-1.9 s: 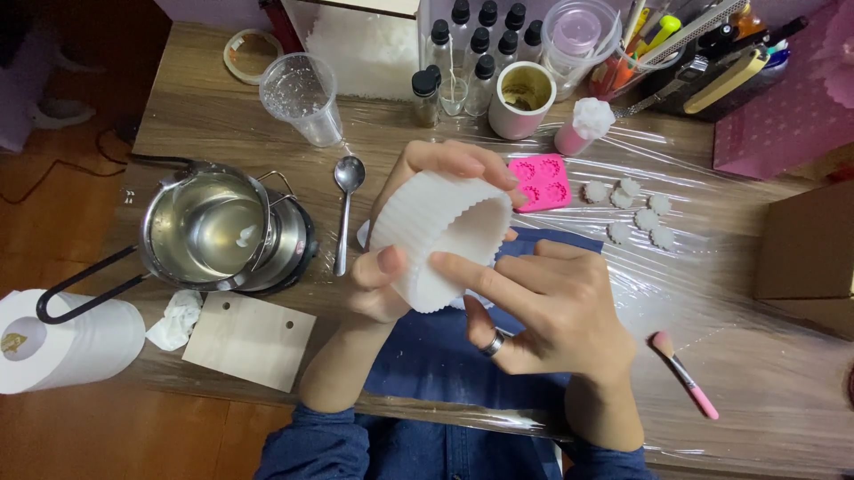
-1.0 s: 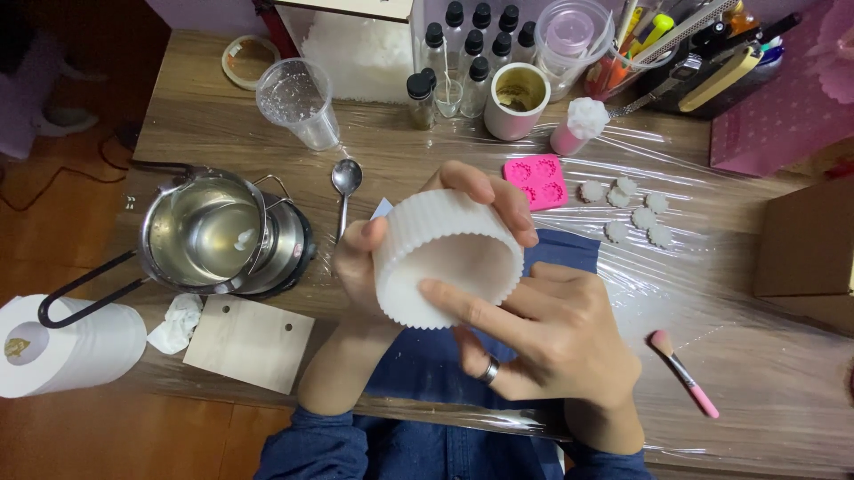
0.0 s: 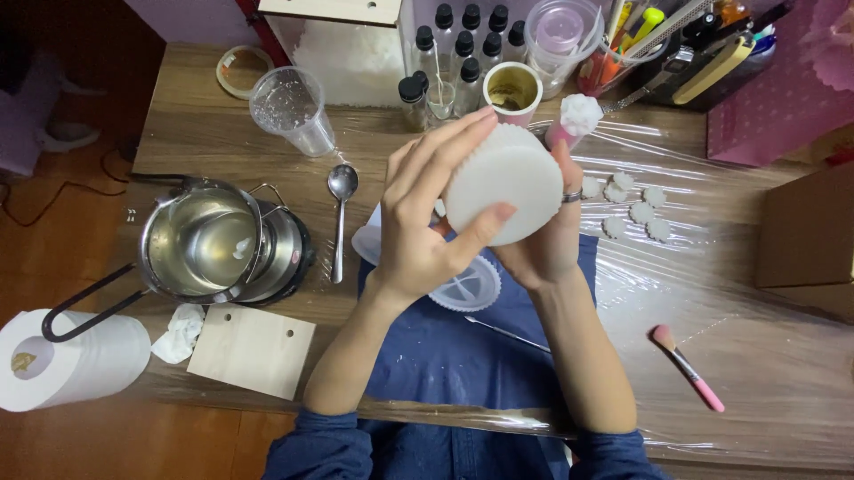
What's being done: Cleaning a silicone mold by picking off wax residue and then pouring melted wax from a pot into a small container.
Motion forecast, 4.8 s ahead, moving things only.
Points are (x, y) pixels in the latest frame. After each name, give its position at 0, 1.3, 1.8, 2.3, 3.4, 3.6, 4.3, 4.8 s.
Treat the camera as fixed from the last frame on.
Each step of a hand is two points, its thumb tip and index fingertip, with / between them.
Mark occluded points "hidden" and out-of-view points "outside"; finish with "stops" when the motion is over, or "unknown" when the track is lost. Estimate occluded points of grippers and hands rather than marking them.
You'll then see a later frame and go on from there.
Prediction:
white ribbed round jar: (503, 184) (538, 141) (538, 133) (531, 142) (464, 196) stops
white ribbed lid with pointed knob: hidden (461, 196) (468, 196) (464, 184) (478, 141) (493, 154) stops
left hand: (508, 201)/(489, 124) (455, 150)/(451, 94) (467, 192)/(457, 184) (467, 183)/(457, 180) (453, 126)/(464, 121) (469, 128)/(476, 112) (488, 147)/(481, 105) (484, 148)/(480, 112)
right hand: (564, 142)/(486, 134) (577, 157)/(544, 96) (506, 150)/(554, 88) (498, 164)/(541, 100) (484, 158)/(495, 109) (478, 167)/(496, 118) (502, 139)/(510, 127) (497, 141)/(504, 132)

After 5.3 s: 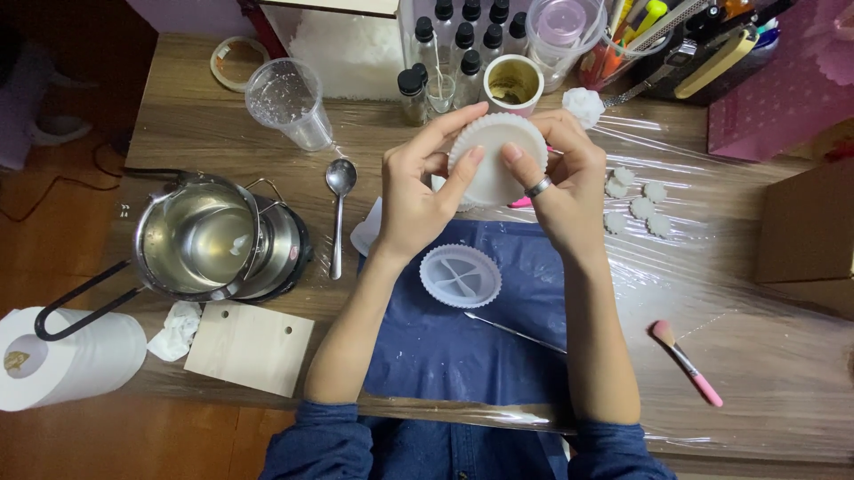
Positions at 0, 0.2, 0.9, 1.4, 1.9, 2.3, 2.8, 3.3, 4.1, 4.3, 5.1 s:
white ribbed lid with pointed knob: (496, 160) (497, 158) (495, 170) (488, 144) (506, 128) (496, 143) (495, 166) (488, 174) (495, 241) (502, 243) (479, 161)
left hand: (478, 149)/(485, 111) (477, 151)/(483, 109) (479, 149)/(478, 126) (450, 124)/(456, 99) (497, 158)/(465, 91) (493, 149)/(476, 116) (470, 176)/(486, 175) (403, 142)/(455, 86) (456, 210)/(500, 206) (475, 236)/(503, 198) (477, 143)/(482, 132)
right hand: (506, 141)/(509, 135) (507, 139)/(507, 135) (519, 141)/(521, 133) (520, 134)/(538, 98) (503, 145)/(530, 119) (501, 144)/(524, 127) (529, 152)/(525, 144) (527, 174)/(511, 158) (495, 216)/(493, 207) (503, 213)/(508, 204) (513, 168)/(540, 107)

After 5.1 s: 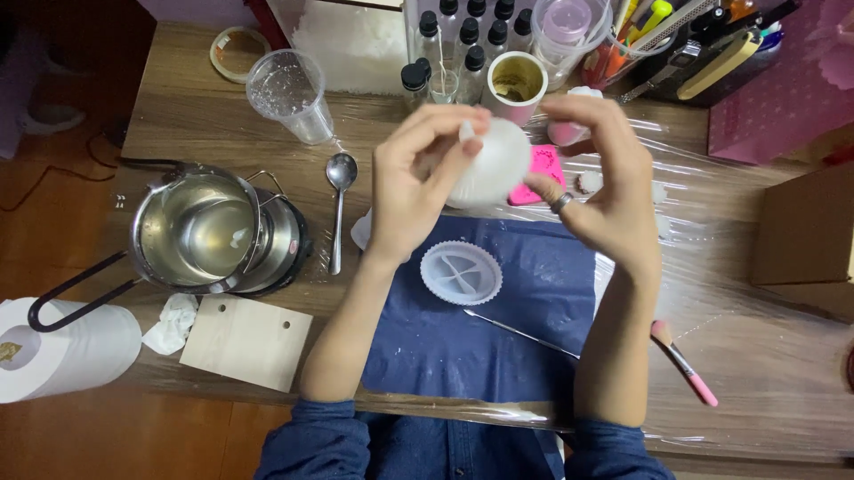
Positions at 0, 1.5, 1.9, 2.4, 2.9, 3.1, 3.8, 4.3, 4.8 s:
white ribbed round jar: hidden (469, 185) (470, 184) (472, 183) (476, 175) (492, 132) (543, 184) (523, 238) (535, 254)
white ribbed lid with pointed knob: (484, 161) (467, 169) (469, 168) (470, 167) (474, 160) (456, 126) (490, 174) (469, 229) (475, 249)
left hand: (484, 143)/(489, 132) (478, 206)/(479, 114) (475, 206)/(478, 118) (479, 201)/(481, 119) (487, 198)/(475, 105) (492, 173)/(461, 79) (491, 225)/(519, 107) (479, 205)/(505, 166) (497, 258)/(517, 197)
right hand: (519, 169)/(547, 108) (534, 167)/(554, 117) (532, 170)/(551, 124) (530, 172)/(547, 126) (530, 173)/(546, 131) (512, 195)/(556, 95) (503, 249)/(564, 131) (510, 332)/(514, 195) (569, 291)/(563, 178)

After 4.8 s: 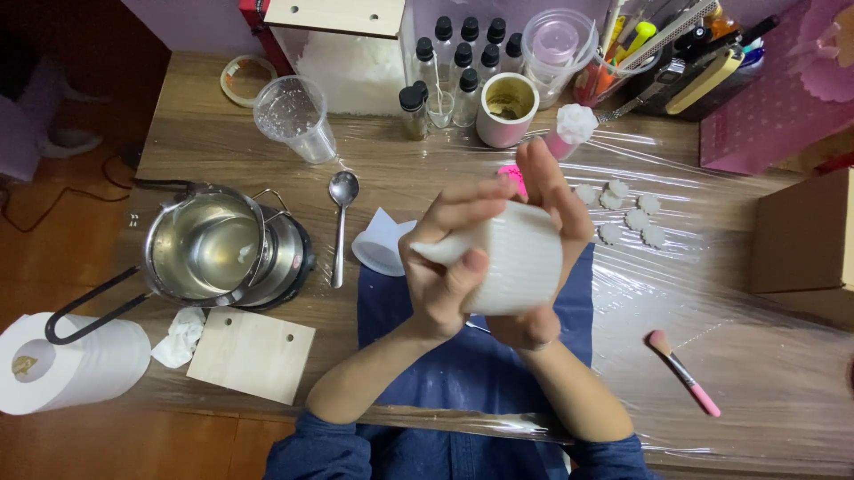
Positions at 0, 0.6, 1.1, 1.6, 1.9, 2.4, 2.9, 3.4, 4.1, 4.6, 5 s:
white ribbed round jar: (523, 259) (538, 258) (532, 270) (552, 274) (573, 265) (503, 246) (512, 263) (516, 272) (555, 238) (530, 212) (526, 226)
white ribbed lid with pointed knob: (464, 253) (484, 258) (476, 268) (490, 262) (517, 242) (442, 232) (449, 246) (454, 252) (496, 224) (536, 160) (529, 173)
left hand: (483, 260)/(503, 204) (478, 243)/(512, 219) (479, 262)/(514, 242) (524, 291)/(504, 171) (524, 269)/(542, 201) (463, 296)/(467, 195) (475, 323)/(484, 215) (485, 328)/(490, 226) (506, 299)/(501, 151) (550, 257)/(502, 141) (548, 251)/(503, 168)
right hand: (552, 291)/(545, 186) (559, 274)/(545, 194) (551, 287)/(533, 214) (533, 304)/(562, 223) (549, 313)/(603, 241) (462, 317)/(513, 224) (509, 257)/(518, 246) (521, 265)/(518, 262) (505, 320)/(569, 186) (602, 190)/(530, 132) (601, 199)/(526, 145)

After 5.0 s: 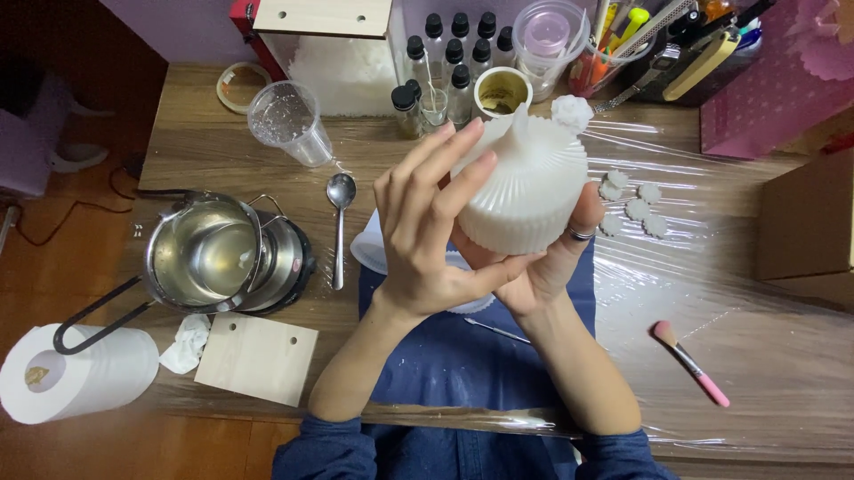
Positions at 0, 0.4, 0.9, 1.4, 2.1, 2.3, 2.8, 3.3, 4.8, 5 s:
white ribbed round jar: (518, 220) (518, 228) (492, 220) (466, 203) (486, 215) (484, 208) (474, 191) (473, 188) (439, 208) (439, 208)
white ribbed lid with pointed knob: (519, 167) (521, 172) (492, 202) (467, 191) (497, 206) (493, 196) (475, 177) (472, 177) (441, 192) (441, 192)
translucent silicone mold with pointed fins: (370, 244) (370, 244) (370, 244) (370, 244) (370, 244) (370, 244) (370, 244) (370, 244) (490, 149) (458, 170)
left hand: (537, 244)/(486, 162) (551, 280)/(453, 135) (527, 276)/(433, 116) (516, 243)/(426, 126) (522, 243)/(499, 166) (512, 239)/(497, 157) (476, 213)/(490, 132) (469, 217)/(485, 135) (494, 210)/(443, 101) (457, 185)/(454, 155)
right hand: (591, 189)/(514, 138) (592, 197)/(510, 142) (543, 161)/(482, 119) (540, 133)/(490, 107) (525, 217)/(510, 196) (515, 195)/(505, 181) (466, 210)/(481, 117) (455, 211)/(471, 142) (507, 162)/(512, 138) (494, 177)/(495, 158)

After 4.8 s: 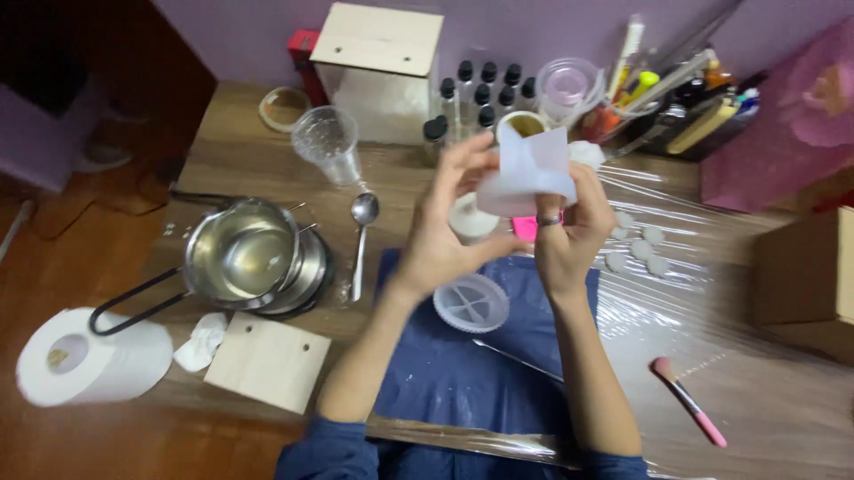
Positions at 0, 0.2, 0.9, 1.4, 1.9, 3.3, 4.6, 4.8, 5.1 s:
translucent silicone mold with pointed fins: (526, 173) (501, 187) (505, 234) (560, 244) (560, 269) (483, 200) (516, 280) (504, 269) (504, 273)
left hand: (519, 230)/(482, 133) (492, 203)/(487, 179) (435, 181)/(489, 199) (526, 239)/(521, 243) (503, 232)/(541, 259) (434, 222)/(456, 223) (500, 249)/(527, 234) (485, 251)/(507, 237) (486, 259)/(505, 253)
right hand: (533, 189)/(537, 170) (522, 201)/(521, 186) (560, 214)/(518, 204) (626, 204)/(571, 210) (634, 264)/(574, 278) (488, 259)/(506, 190) (535, 236)/(537, 236) (537, 245)/(533, 243) (535, 253)/(529, 256)

